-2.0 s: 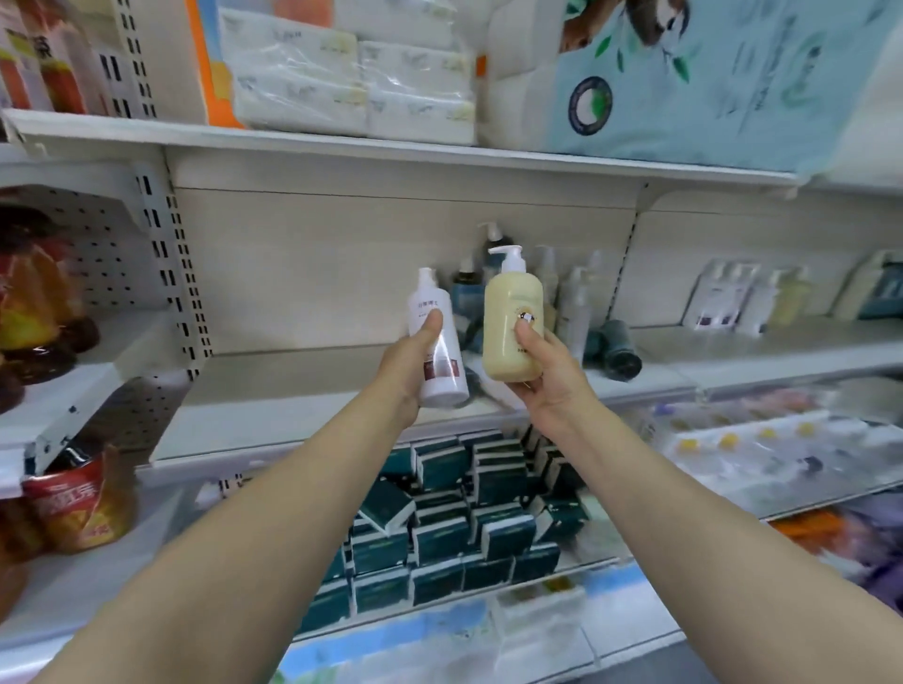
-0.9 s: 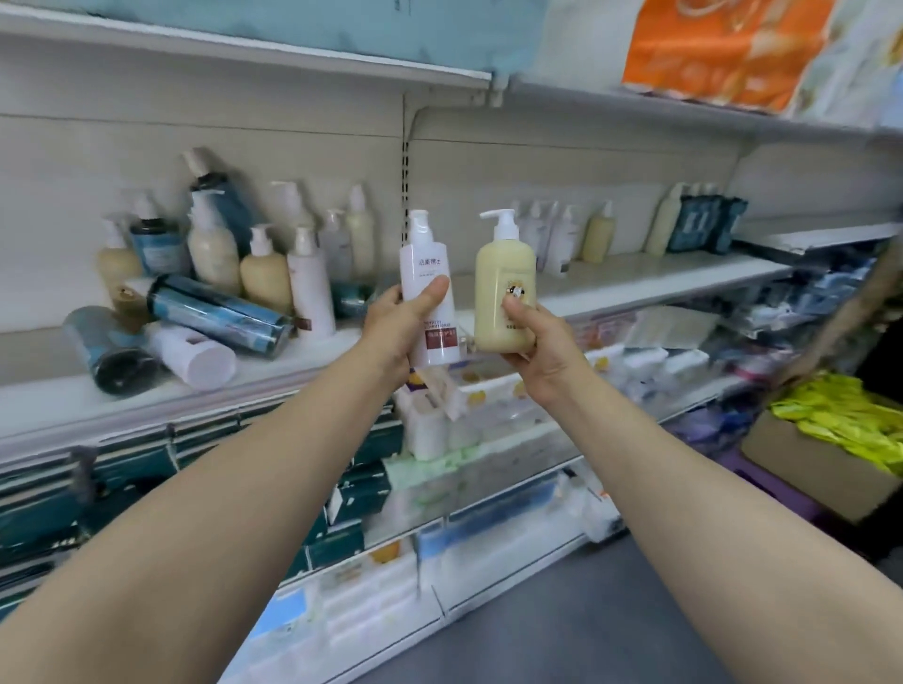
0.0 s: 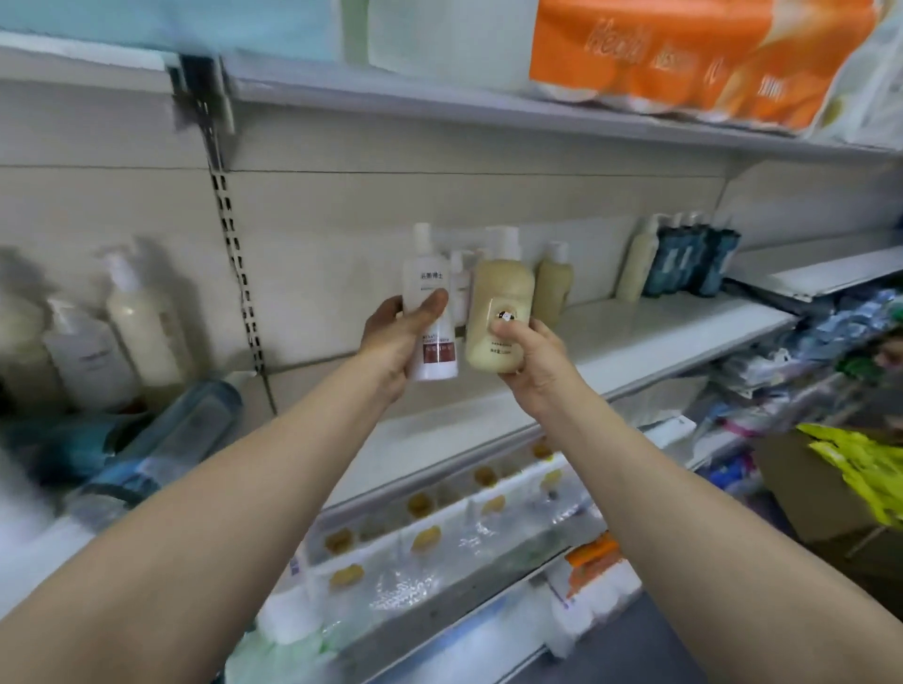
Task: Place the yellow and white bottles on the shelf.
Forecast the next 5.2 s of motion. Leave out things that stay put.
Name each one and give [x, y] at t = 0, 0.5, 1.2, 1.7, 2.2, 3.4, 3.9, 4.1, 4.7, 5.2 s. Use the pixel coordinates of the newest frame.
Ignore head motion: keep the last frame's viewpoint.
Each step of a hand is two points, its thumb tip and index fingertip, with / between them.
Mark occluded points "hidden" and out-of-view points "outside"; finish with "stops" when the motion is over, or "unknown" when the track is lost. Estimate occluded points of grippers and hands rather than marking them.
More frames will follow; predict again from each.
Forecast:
white pump bottle with maroon label: [429, 313] [518, 323] [541, 314] [533, 313] [575, 280] [689, 280] [688, 269] [688, 266] stops
yellow pump bottle: [498, 313] [582, 324] [565, 324] [550, 312] [553, 320] stops
left hand: [445, 298]/[432, 303] [548, 306]/[520, 311] [569, 301]/[542, 300] [558, 301]/[536, 300] [609, 265]/[577, 269] [702, 289]/[685, 278] [701, 276]/[683, 269] [698, 277]/[677, 271] [693, 274]/[677, 279] [633, 290]/[620, 293]
right hand: [488, 328]/[496, 313] [582, 341]/[583, 322] [565, 338]/[572, 315] [554, 322]/[557, 299] [608, 273]/[591, 275] [702, 296]/[700, 280] [705, 288]/[706, 280] [713, 290]/[712, 282] [710, 286]/[708, 277] [644, 289]/[637, 280]

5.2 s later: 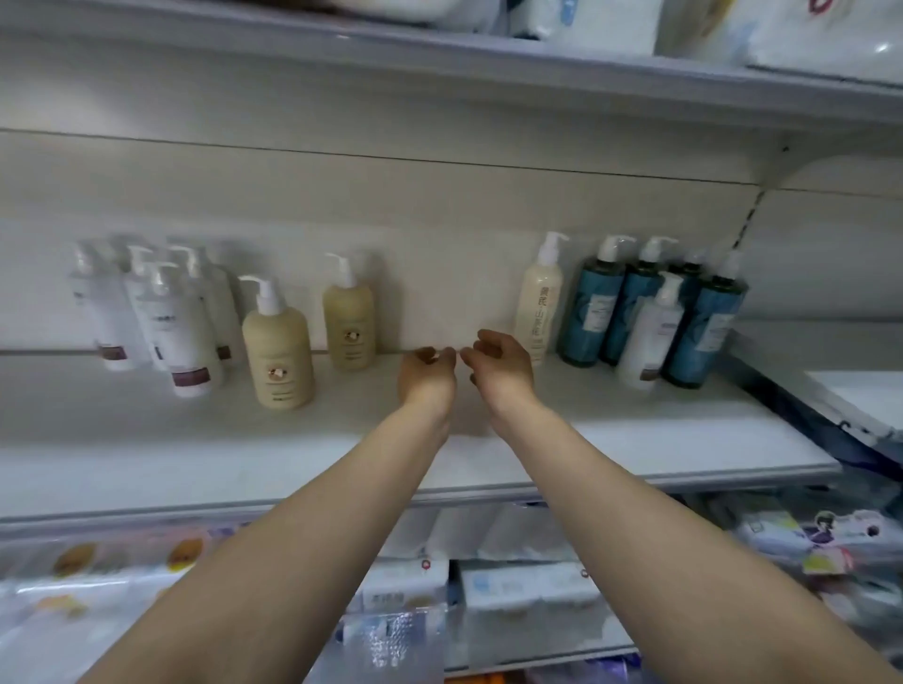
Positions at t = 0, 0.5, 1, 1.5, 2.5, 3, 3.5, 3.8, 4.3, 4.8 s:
white pump bottle with maroon label: [652, 338] [652, 338] [652, 338] [652, 338] [640, 333] [629, 335] [540, 349] [431, 359] [134, 371] [62, 338]
yellow pump bottle: [278, 355] [274, 346] [274, 324] [290, 321] stops
left hand: [446, 350]/[438, 351] [270, 367]/[241, 368] [267, 344]/[247, 328] [282, 327]/[236, 320] [609, 339]/[589, 333] [589, 340]/[573, 334] [528, 362]/[519, 349] [422, 371]/[415, 360] [143, 394]/[139, 378] [79, 361]/[77, 349]
right hand: [459, 352]/[474, 336] [281, 368]/[300, 354] [305, 355]/[314, 346] [395, 350]/[400, 338] [634, 355]/[640, 348] [612, 352]/[638, 346] [527, 369]/[546, 360] [430, 382]/[439, 367] [143, 396]/[158, 385] [110, 386]/[139, 362]

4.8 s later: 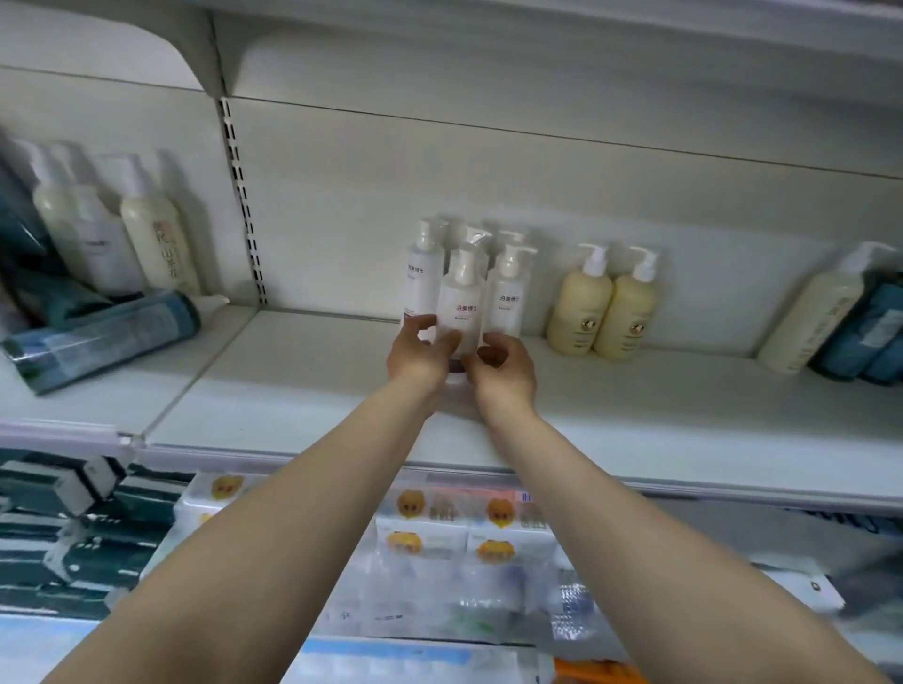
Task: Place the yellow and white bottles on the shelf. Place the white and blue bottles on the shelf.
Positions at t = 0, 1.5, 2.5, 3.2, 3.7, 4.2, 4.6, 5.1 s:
left hand: [456, 331]/[440, 319] [162, 473]/[181, 499] outside outside outside outside outside outside
right hand: [469, 356]/[483, 336] [265, 443]/[290, 422] outside outside outside outside outside outside

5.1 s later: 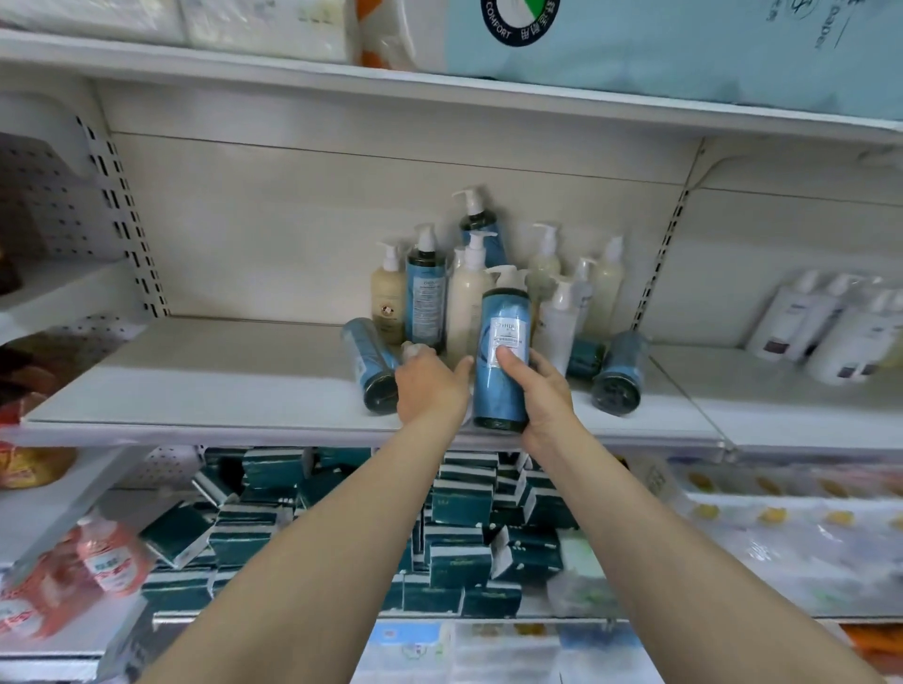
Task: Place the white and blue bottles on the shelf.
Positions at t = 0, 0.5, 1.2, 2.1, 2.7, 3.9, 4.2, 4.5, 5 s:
blue pump bottle: [502, 357] [534, 362] [719, 358] outside outside outside stops
white pump bottle with maroon label: [416, 354] [430, 385] [671, 351] outside outside outside outside outside outside
left hand: [468, 353]/[431, 350] [462, 373]/[411, 364] [700, 354]/[656, 345] outside outside outside outside outside outside
right hand: [494, 353]/[502, 349] [532, 359]/[538, 355] [747, 366]/[731, 358] outside outside outside outside outside outside

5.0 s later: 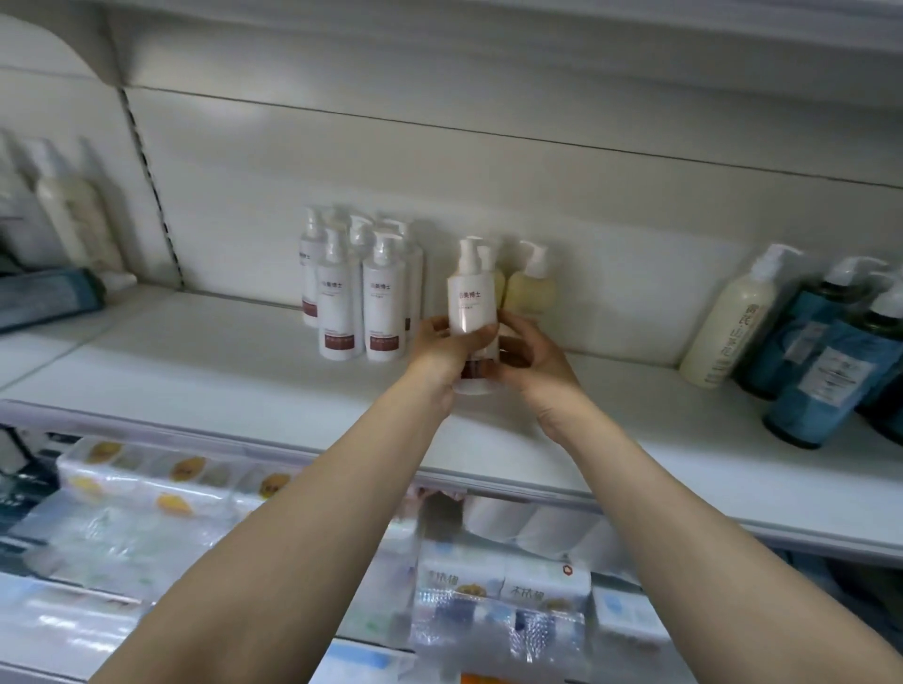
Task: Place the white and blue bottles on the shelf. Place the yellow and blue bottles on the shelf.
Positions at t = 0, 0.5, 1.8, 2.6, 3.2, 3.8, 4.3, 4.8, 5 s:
white pump bottle with maroon label: [474, 319] [361, 282] [302, 291] stops
left hand: [497, 328]/[464, 320] [363, 306]/[342, 280] [265, 310]/[258, 308] outside outside outside outside outside outside
right hand: [480, 370]/[492, 316] [344, 339]/[365, 294] [290, 345]/[307, 334] outside outside outside outside outside outside

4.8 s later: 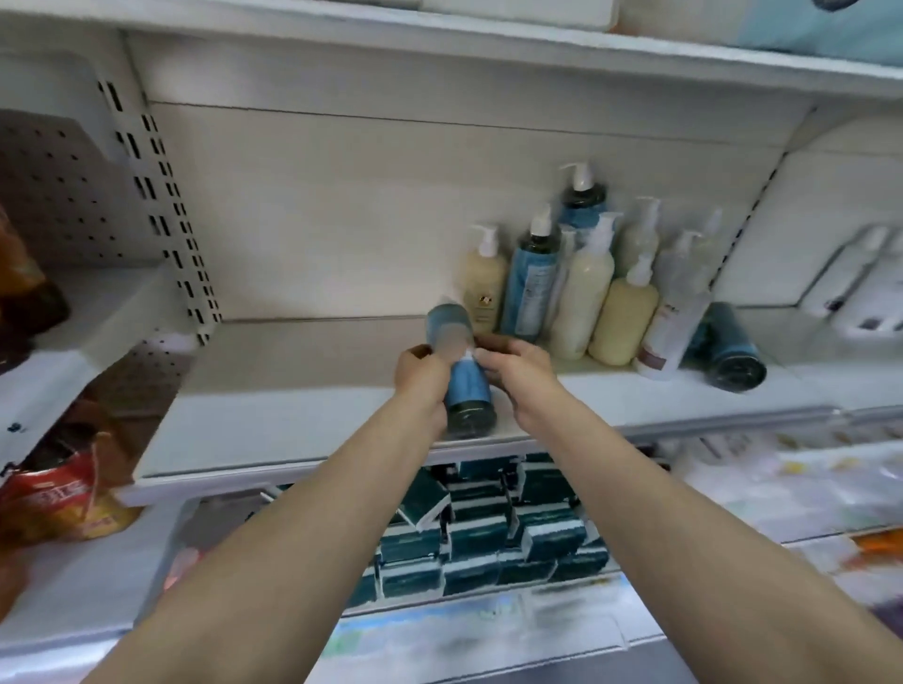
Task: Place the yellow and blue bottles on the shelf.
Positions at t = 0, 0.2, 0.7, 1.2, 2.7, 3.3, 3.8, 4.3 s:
blue pump bottle: [460, 369] [471, 351] [504, 304] [528, 285] [611, 270] [607, 309] [692, 451] outside
yellow pump bottle: [483, 288] [483, 288] [483, 288] [483, 288] [483, 302] [495, 327] [526, 431] [746, 471]
left hand: [467, 349]/[459, 356] [473, 336]/[467, 337] [499, 297]/[492, 280] [521, 273]/[528, 275] [513, 301]/[466, 287] [523, 316]/[484, 316] [560, 430]/[517, 416] [816, 475]/[736, 446]
right hand: [473, 358]/[475, 344] [475, 347]/[476, 351] [510, 312]/[496, 314] [542, 293]/[508, 302] [614, 290]/[593, 282] [626, 328]/[593, 313] [729, 514]/[646, 432] outside/[883, 503]

